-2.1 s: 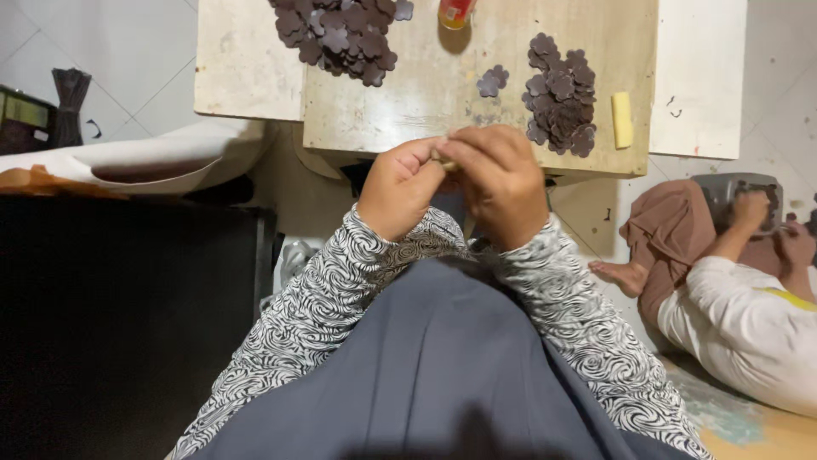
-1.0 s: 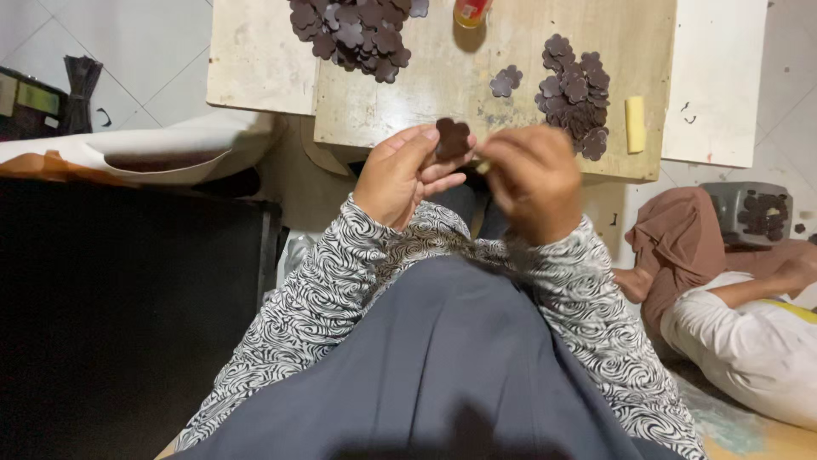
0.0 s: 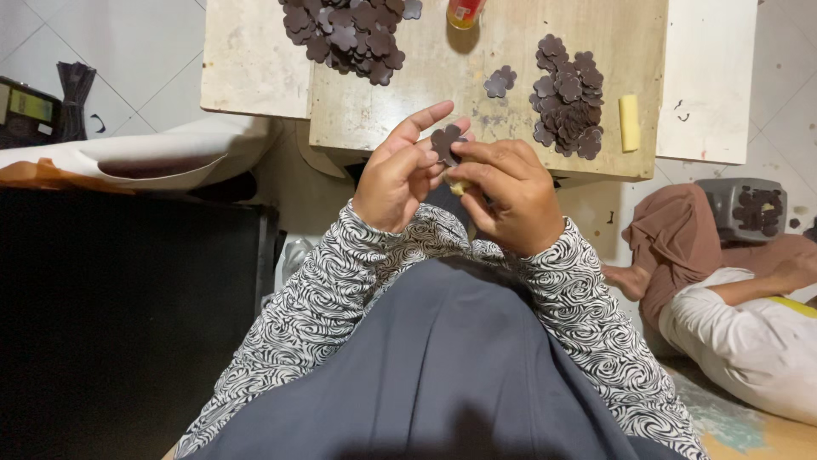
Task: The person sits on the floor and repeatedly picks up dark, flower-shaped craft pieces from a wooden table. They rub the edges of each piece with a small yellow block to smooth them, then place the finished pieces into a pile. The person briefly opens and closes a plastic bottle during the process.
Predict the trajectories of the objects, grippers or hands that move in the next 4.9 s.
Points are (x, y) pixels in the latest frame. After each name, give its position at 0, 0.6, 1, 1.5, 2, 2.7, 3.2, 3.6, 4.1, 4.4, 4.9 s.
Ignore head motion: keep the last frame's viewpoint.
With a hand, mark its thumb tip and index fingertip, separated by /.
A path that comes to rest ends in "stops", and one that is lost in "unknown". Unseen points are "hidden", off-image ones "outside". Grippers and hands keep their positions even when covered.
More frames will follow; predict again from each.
small yellow sponge block: (458, 185) (460, 157) (451, 166) (477, 154) (482, 155) (489, 142) (476, 156) (450, 145) (450, 160) (475, 154) (462, 148)
dark brown flower cutout: (447, 143) (449, 151) (448, 150) (446, 149) (447, 144) (452, 155) (452, 154) (440, 156) (436, 153) (440, 153) (440, 165)
left hand: (432, 155)/(444, 109) (448, 157)/(465, 142) (448, 158)/(467, 140) (431, 160)/(451, 139) (433, 158)/(455, 140) (436, 163)/(454, 143) (450, 165)/(450, 119) (445, 166)/(466, 150) (447, 165)/(468, 155) (432, 169)/(457, 156) (445, 170)/(451, 170)
right hand: (465, 190)/(457, 170) (471, 154)/(464, 135) (465, 165)/(456, 140) (483, 155)/(474, 136) (492, 156)/(485, 142) (494, 142)/(488, 119) (478, 161)/(471, 147) (476, 163)/(469, 132) (477, 169)/(469, 147) (489, 161)/(480, 136) (479, 166)/(477, 136)

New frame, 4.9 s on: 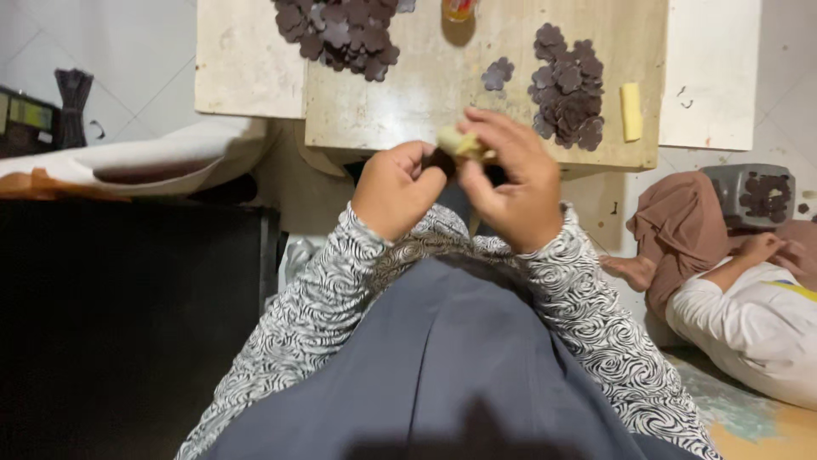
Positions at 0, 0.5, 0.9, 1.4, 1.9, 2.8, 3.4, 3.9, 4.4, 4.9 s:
small yellow sponge block: (460, 143) (447, 160) (465, 144) (437, 173) (509, 180) (510, 180) (464, 147) (445, 145) (448, 170) (470, 157)
dark brown flower cutout: (438, 161) (434, 153) (441, 155) (436, 142) (371, 46) hidden hidden hidden hidden hidden
dark brown flower cutout: (493, 78) (493, 78) (493, 78) (493, 78) (493, 78) (490, 84) (467, 107) (437, 139) (436, 137) (445, 150)
left hand: (443, 165)/(450, 165) (443, 160)/(457, 146) (428, 151)/(447, 148) (421, 143)/(440, 141) (354, 54)/(367, 54) (481, 78)/(467, 78) (464, 150)/(481, 145) (440, 147)/(459, 129) (432, 143)/(453, 132) (432, 150)/(450, 146)
right hand: (477, 160)/(475, 130) (468, 163)/(457, 135) (478, 158)/(472, 127) (450, 179)/(440, 158) (504, 189)/(502, 171) (512, 177)/(504, 168) (484, 158)/(478, 133) (468, 154)/(462, 127) (459, 161)/(451, 147) (478, 154)/(471, 140)

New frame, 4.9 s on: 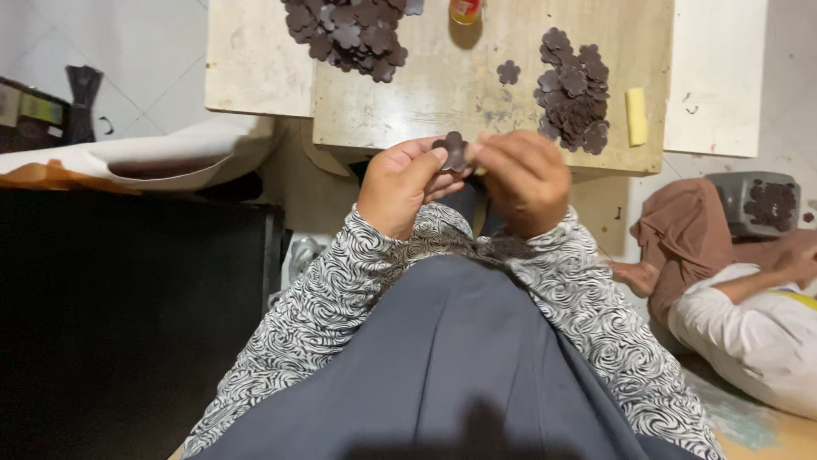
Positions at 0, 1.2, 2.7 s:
small yellow sponge block: (475, 158) (460, 160) (449, 172)
left hand: (437, 151)/(454, 147) (434, 149)/(455, 142) (450, 166)/(469, 154)
right hand: (483, 156)/(476, 141) (470, 171)/(463, 159) (468, 167)/(459, 145)

